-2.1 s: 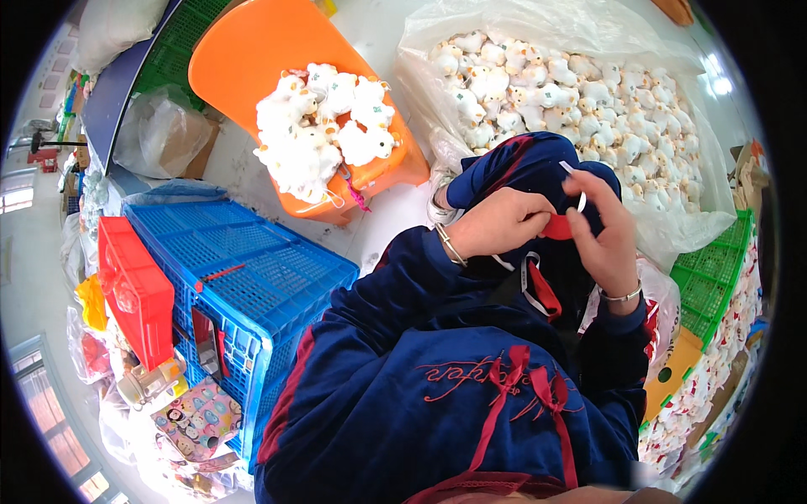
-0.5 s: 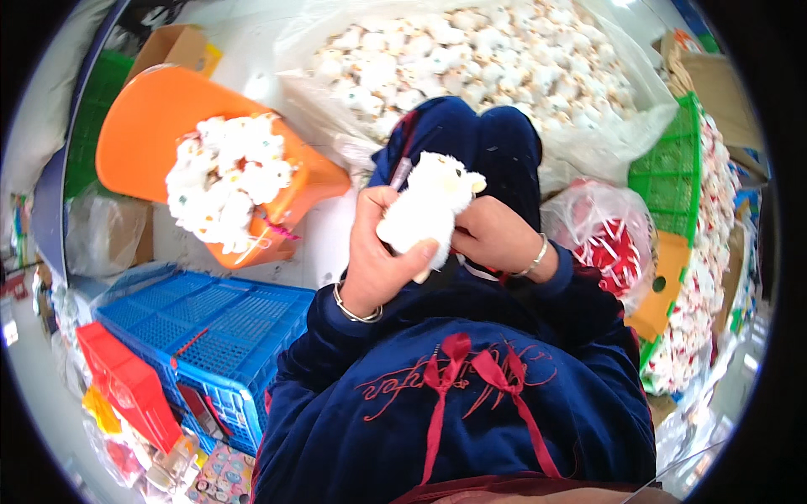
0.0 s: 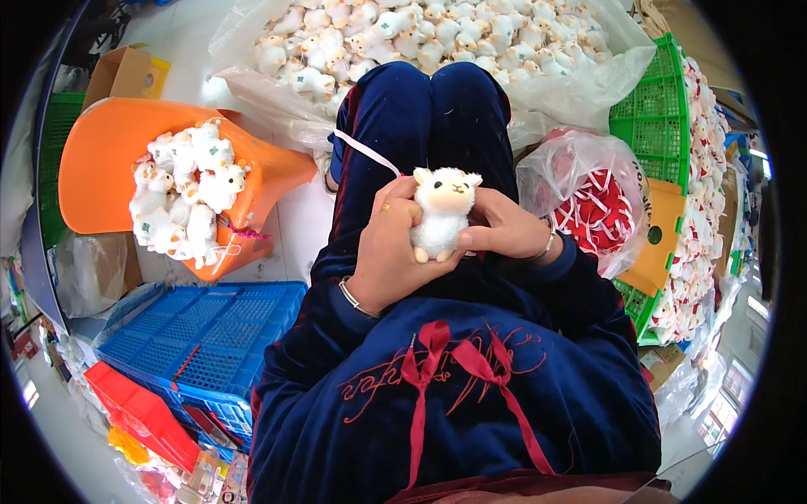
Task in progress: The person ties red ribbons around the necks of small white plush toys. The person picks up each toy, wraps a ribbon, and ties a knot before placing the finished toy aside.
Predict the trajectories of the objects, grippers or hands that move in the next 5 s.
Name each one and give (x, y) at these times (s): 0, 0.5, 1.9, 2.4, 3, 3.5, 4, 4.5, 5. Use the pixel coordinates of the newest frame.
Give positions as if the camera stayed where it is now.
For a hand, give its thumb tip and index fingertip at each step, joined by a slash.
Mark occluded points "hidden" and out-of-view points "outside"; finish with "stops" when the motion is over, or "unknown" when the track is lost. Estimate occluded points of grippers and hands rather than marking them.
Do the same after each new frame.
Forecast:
small white plush lamb: (441, 213) (458, 236) (441, 228) (447, 224) (445, 224) (451, 221) (457, 221) stops
red cape with white ribbon ties: (393, 173) (414, 232) (410, 230) (419, 228) (442, 217) (465, 202) (460, 203) (454, 209) (452, 208)
left hand: (457, 253)/(420, 219) (425, 240)/(424, 223) (441, 239)/(432, 232) (441, 237)/(414, 235) (443, 226)/(430, 221) (451, 207)/(452, 204) (456, 208)/(459, 204) (446, 221)/(446, 216) (443, 229)/(444, 222)
right hand: (449, 238)/(431, 217) (456, 257)/(440, 229) (465, 234)/(468, 231) (473, 225)/(478, 223) (457, 218)/(460, 210) (459, 212)/(460, 209) (461, 211)/(460, 208) (470, 195)/(458, 187) (460, 191)/(457, 188)

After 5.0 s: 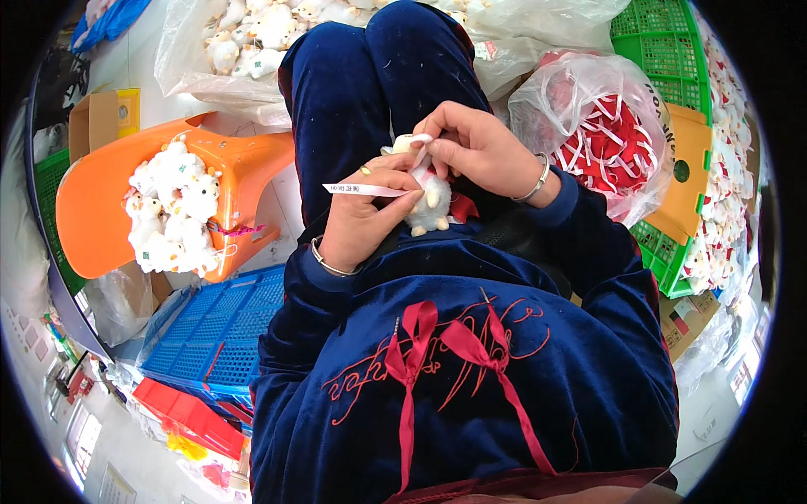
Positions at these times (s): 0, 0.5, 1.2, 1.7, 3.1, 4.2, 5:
red cape with white ribbon ties: (422, 171) (423, 155) (427, 169) (419, 158) (419, 160) (407, 181) (423, 168)
left hand: (416, 197)/(416, 188) (411, 166)/(406, 162) (408, 163)/(404, 162) (410, 166)/(407, 162) (413, 169)/(415, 158) (416, 175)/(413, 171) (417, 190)/(418, 178)
right hand: (427, 150)/(424, 146) (439, 121)/(439, 123) (448, 180)/(454, 192) (419, 165)/(428, 154) (424, 166)/(427, 159) (414, 170)/(411, 158) (441, 158)/(446, 156)

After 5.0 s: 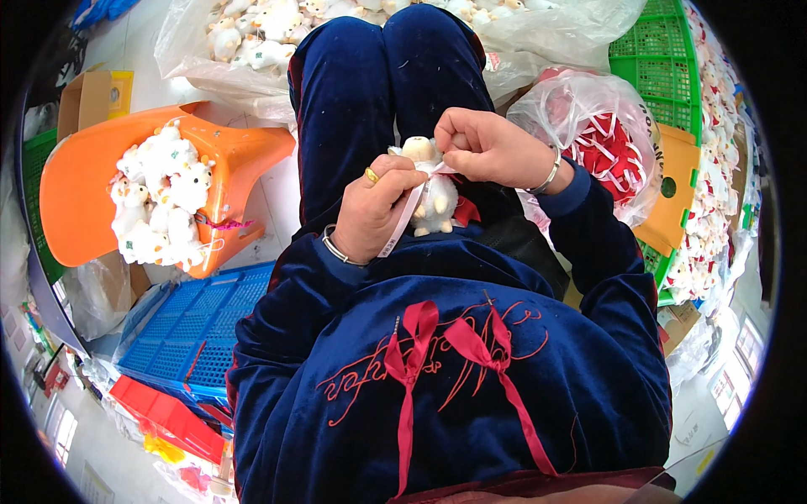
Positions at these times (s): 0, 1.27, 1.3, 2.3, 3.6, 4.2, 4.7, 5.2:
red cape with white ribbon ties: (429, 170) (421, 172) (422, 172) (422, 181) (437, 162) (448, 171) (452, 168) (460, 183)
left hand: (420, 192)/(424, 179) (420, 197)/(426, 182) (421, 197)/(427, 183) (409, 214)/(413, 205) (427, 178)/(425, 172) (440, 182)/(443, 173) (442, 182)/(443, 177) (446, 193)/(450, 185)
right hand: (447, 162)/(452, 160) (421, 155)/(434, 152) (418, 156)/(431, 149) (431, 129)/(442, 135) (439, 178)/(439, 175) (472, 137)/(466, 151) (523, 103)/(514, 98) (468, 186)/(475, 197)

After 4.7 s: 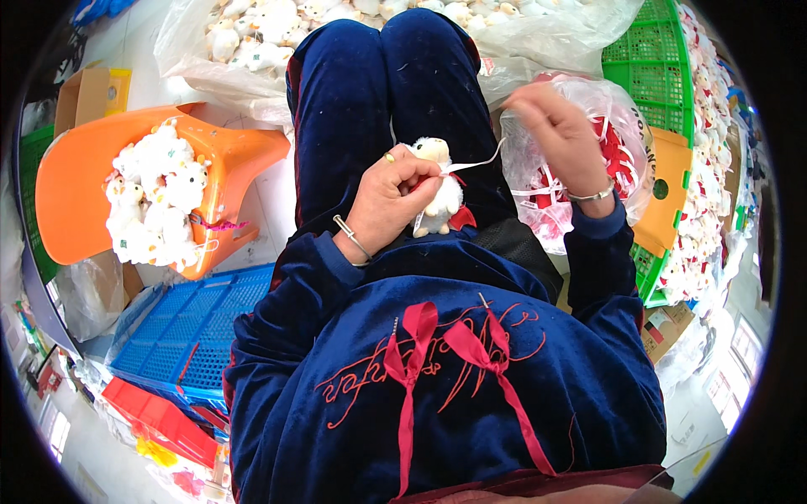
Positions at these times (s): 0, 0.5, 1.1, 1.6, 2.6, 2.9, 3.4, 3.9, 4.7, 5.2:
red cape with white ribbon ties: (448, 170) (455, 184) (447, 175) (451, 181) (444, 176) stops
right hand: (518, 106)/(510, 102) (463, 188)/(470, 199) (453, 183)/(444, 170) (449, 165)/(452, 167) (447, 168)/(446, 163) (444, 171)/(443, 166) (453, 187)/(451, 180) (446, 181)/(449, 173) stops

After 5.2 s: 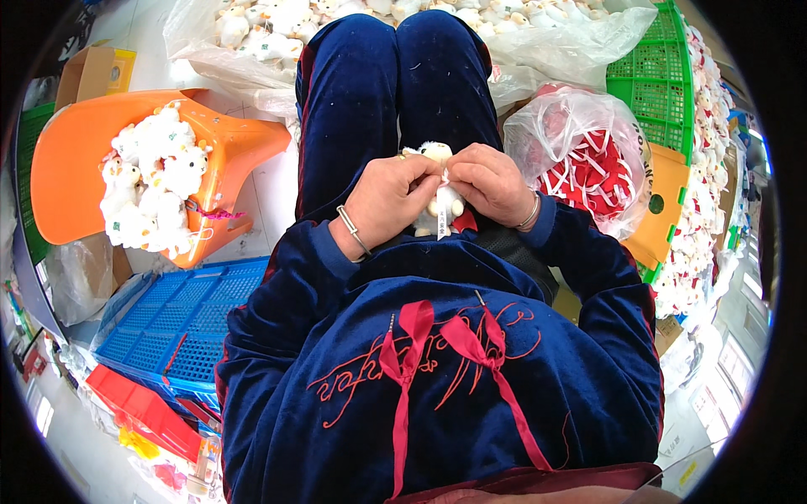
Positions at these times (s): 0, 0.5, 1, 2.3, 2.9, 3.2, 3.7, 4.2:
left hand: (440, 181)/(438, 173) (440, 184)/(434, 175) (445, 188)/(441, 179) (443, 186)/(442, 190) (433, 188)/(433, 181) (436, 189)/(433, 180) (439, 187)/(435, 181) (431, 192)/(425, 185)

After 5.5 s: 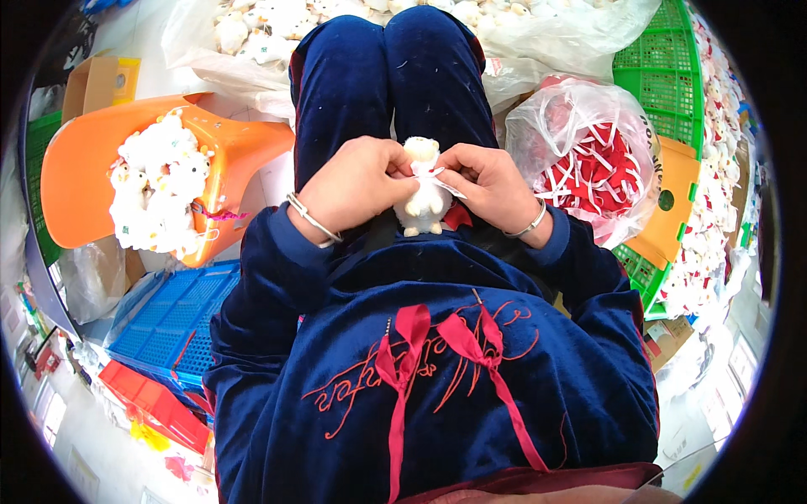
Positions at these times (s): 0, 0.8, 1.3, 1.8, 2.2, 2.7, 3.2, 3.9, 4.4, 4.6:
small white plush lamb: (424, 186) (430, 177) (429, 158) (426, 162) (426, 157) (415, 153) (386, 86) (384, 68) (389, 70) (391, 67)
red cape with white ribbon ties: (426, 175) (433, 169) (436, 161) (431, 165) (429, 161) (415, 159) (388, 92) (387, 68) (398, 72) (396, 73)
left hand: (419, 180)/(407, 175) (423, 170)/(417, 169) (422, 160)/(423, 166) (420, 157)/(422, 170) (423, 155)/(426, 167) (409, 162)/(401, 169) (377, 88)/(374, 93) (369, 59)/(376, 68) (371, 63)/(382, 75) (365, 68)/(378, 77)
right hand: (440, 177)/(438, 175) (448, 164)/(450, 170) (454, 154)/(457, 164) (448, 151)/(444, 161) (439, 152)/(444, 160) (424, 157)/(429, 162) (399, 88)/(410, 93) (394, 53)/(402, 68) (406, 44)/(412, 65) (425, 30)/(418, 56)

